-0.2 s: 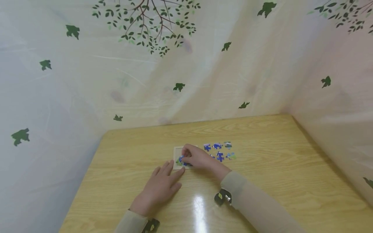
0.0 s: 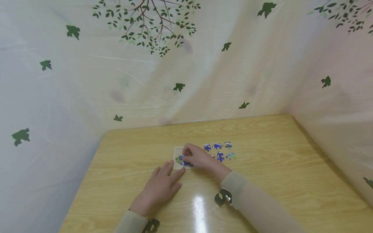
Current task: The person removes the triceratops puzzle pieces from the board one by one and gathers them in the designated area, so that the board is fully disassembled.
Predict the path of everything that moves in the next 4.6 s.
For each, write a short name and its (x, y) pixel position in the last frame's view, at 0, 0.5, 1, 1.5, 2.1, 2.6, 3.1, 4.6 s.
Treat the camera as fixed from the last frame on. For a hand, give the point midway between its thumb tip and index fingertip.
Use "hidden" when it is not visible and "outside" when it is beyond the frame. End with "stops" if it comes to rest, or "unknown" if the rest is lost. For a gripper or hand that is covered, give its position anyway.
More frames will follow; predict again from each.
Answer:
blue and green corner puzzle piece: (179, 159) (179, 155) (186, 154) (198, 155) (209, 160) (211, 166) (211, 169) (211, 170)
right hand: (183, 157) (182, 153) (188, 150) (200, 150) (210, 155) (212, 162) (212, 165) (211, 166)

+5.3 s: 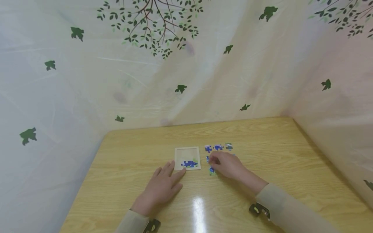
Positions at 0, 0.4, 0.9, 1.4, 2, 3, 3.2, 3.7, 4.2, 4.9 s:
right hand: (211, 164) (205, 160) (193, 159) (189, 160) (189, 162) (190, 165) (190, 164) (190, 163) (190, 163) (189, 160)

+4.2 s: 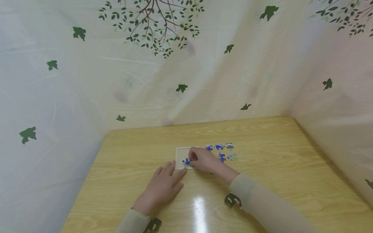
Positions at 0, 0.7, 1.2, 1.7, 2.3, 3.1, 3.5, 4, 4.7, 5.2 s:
dark blue edge puzzle piece: (187, 162) (187, 159) (192, 159) (199, 159) (209, 160) (222, 164) (224, 168) stops
right hand: (191, 162) (190, 159) (195, 158) (202, 156) (213, 157) (225, 162) (227, 165) (227, 168) stops

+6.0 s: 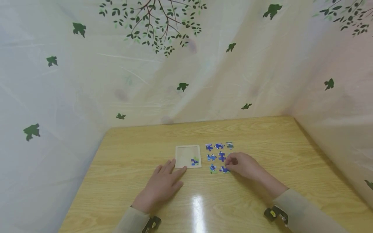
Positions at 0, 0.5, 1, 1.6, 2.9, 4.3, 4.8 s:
right hand: (226, 166) (220, 160) (207, 157) (197, 158) (195, 161) (195, 157) (202, 154)

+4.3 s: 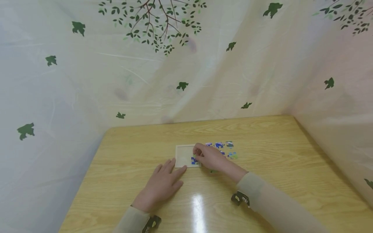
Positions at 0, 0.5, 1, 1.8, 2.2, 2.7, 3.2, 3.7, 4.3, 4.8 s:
blue, white and green puzzle piece: (195, 161) (202, 158) (219, 156) (235, 160) (238, 165) stops
right hand: (195, 156) (202, 153) (219, 150) (235, 155) (237, 160) (238, 163) stops

